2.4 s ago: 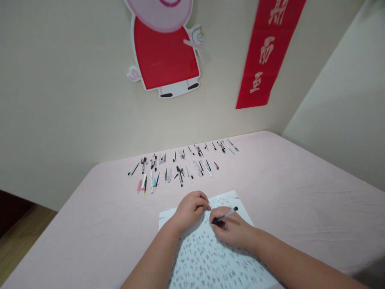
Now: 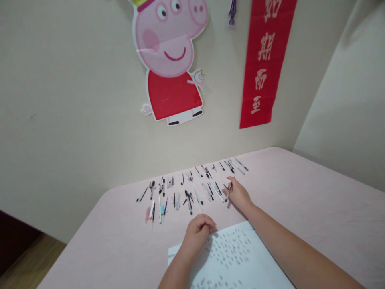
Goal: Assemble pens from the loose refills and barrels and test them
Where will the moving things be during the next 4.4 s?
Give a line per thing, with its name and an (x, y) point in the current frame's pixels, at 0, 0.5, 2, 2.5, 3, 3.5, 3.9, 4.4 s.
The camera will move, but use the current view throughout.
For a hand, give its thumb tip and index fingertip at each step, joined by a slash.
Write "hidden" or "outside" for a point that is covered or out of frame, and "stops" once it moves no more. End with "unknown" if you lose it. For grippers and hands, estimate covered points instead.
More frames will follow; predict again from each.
clear gel pen with black grip: (229, 192) (231, 191) (222, 215) (215, 201) (212, 202) stops
clear pen cap with black clip: (226, 188) (226, 188) (200, 211) (201, 216) (200, 220) stops
left hand: (210, 227)/(216, 231) (209, 227)/(215, 227) (199, 214)/(201, 208) (204, 217)/(208, 211) (206, 217)/(210, 219) stops
right hand: (225, 189)/(226, 179) (229, 187)/(227, 180) (205, 212)/(204, 209) (204, 204)/(208, 210) stops

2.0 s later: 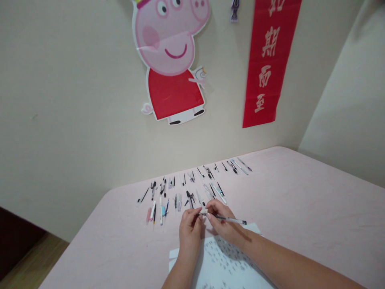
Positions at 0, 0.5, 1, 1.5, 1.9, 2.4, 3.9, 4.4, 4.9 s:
clear gel pen with black grip: (226, 218) (218, 203) (215, 204) (214, 204) (214, 206) (214, 205) hidden (250, 164) (249, 164)
clear pen cap with black clip: (202, 214) (203, 218) (202, 223) (203, 223) (204, 224) (204, 222) hidden (244, 159) (243, 159)
left hand: (201, 217)/(203, 210) (206, 219)/(210, 213) (209, 220)/(212, 222) stops
right hand: (207, 214)/(207, 212) (206, 206)/(211, 212) stops

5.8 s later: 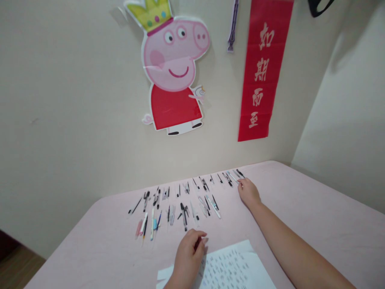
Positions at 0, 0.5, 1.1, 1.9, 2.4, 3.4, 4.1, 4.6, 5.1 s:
clear pen barrel with black grip: (229, 179) (228, 176) (232, 188) (230, 199) (213, 206) (201, 226) (200, 226) (196, 226) (195, 226)
black ink refill: (226, 177) (225, 176) (229, 187) (236, 192) (238, 194) hidden (236, 194) stops
clear pen cap with black clip: hidden hidden (233, 184) (233, 191) (233, 198) stops
left hand: (203, 240)/(207, 238) (203, 240)/(207, 238) (203, 241)/(208, 238) (204, 241)/(208, 239) (200, 235)/(201, 224) (197, 232)/(200, 227) (199, 230)/(201, 230) (198, 231)/(198, 232) (198, 232)/(197, 235)
right hand: (241, 184)/(237, 182) (231, 185)/(224, 177) (235, 197)/(228, 190) (235, 202)/(233, 199) (220, 208)/(215, 207) (236, 196)/(231, 192) (239, 199)/(241, 202) (239, 201)/(240, 204) (242, 202)/(243, 205)

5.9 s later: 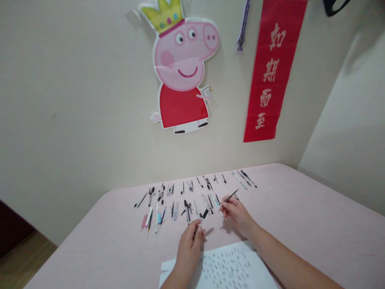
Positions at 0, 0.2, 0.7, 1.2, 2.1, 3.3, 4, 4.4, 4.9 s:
black ink refill: (230, 197) (228, 199) (228, 199) (226, 201) (212, 214) hidden hidden hidden hidden
small pen tip cone: hidden hidden hidden hidden hidden (226, 204) (218, 208) (216, 211) (216, 214)
right hand: (222, 203)/(224, 205) (219, 205)/(221, 206) (220, 204)/(221, 206) (217, 207)/(219, 209) (212, 216)/(207, 209) (226, 203)/(224, 205) (217, 211)/(217, 208) (215, 214)/(215, 212) (214, 216)/(214, 215)

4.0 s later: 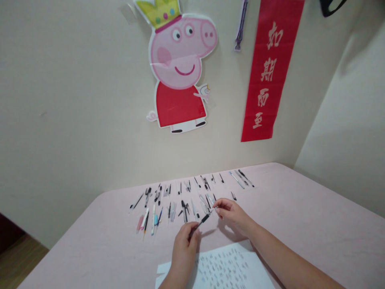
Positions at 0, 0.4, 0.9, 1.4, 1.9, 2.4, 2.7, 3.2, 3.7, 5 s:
small pen tip cone: (215, 208) (213, 212) (213, 214) (214, 216) (214, 216) (215, 218) (215, 217) (215, 217) (215, 218) hidden
right hand: (214, 211)/(214, 208) (212, 214)/(212, 212) (211, 217)/(211, 215) (211, 217)/(213, 218) (212, 212)/(214, 217) (212, 213)/(218, 221) (214, 217)/(214, 219) (213, 216)/(218, 221) (213, 217)/(216, 221) (210, 228)/(197, 215)

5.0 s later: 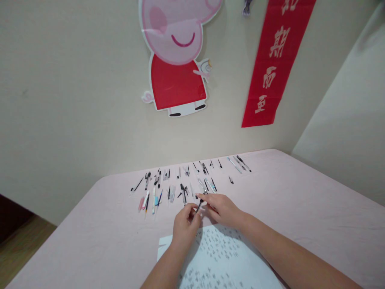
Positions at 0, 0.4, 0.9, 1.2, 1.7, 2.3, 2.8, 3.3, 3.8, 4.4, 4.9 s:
clear pen barrel with black grip: (199, 206) (205, 208) (224, 209) (214, 231) (219, 235) (217, 238) (218, 238) (218, 237) (223, 226) (237, 212) (228, 192)
left hand: (199, 213)/(200, 211) (202, 212)/(204, 210) (193, 204)/(199, 208) (191, 204)/(198, 208) (191, 204)/(198, 209) (203, 214)/(208, 224) stops
right hand: (208, 208)/(196, 196) (213, 203)/(203, 197) (211, 213)/(206, 221) (198, 254)/(200, 254) (211, 252)/(206, 253) (212, 254)/(207, 256) (211, 251)/(207, 256) (213, 254)/(209, 258) (210, 240)/(207, 241) (228, 197)/(226, 195) (228, 187)/(227, 178)

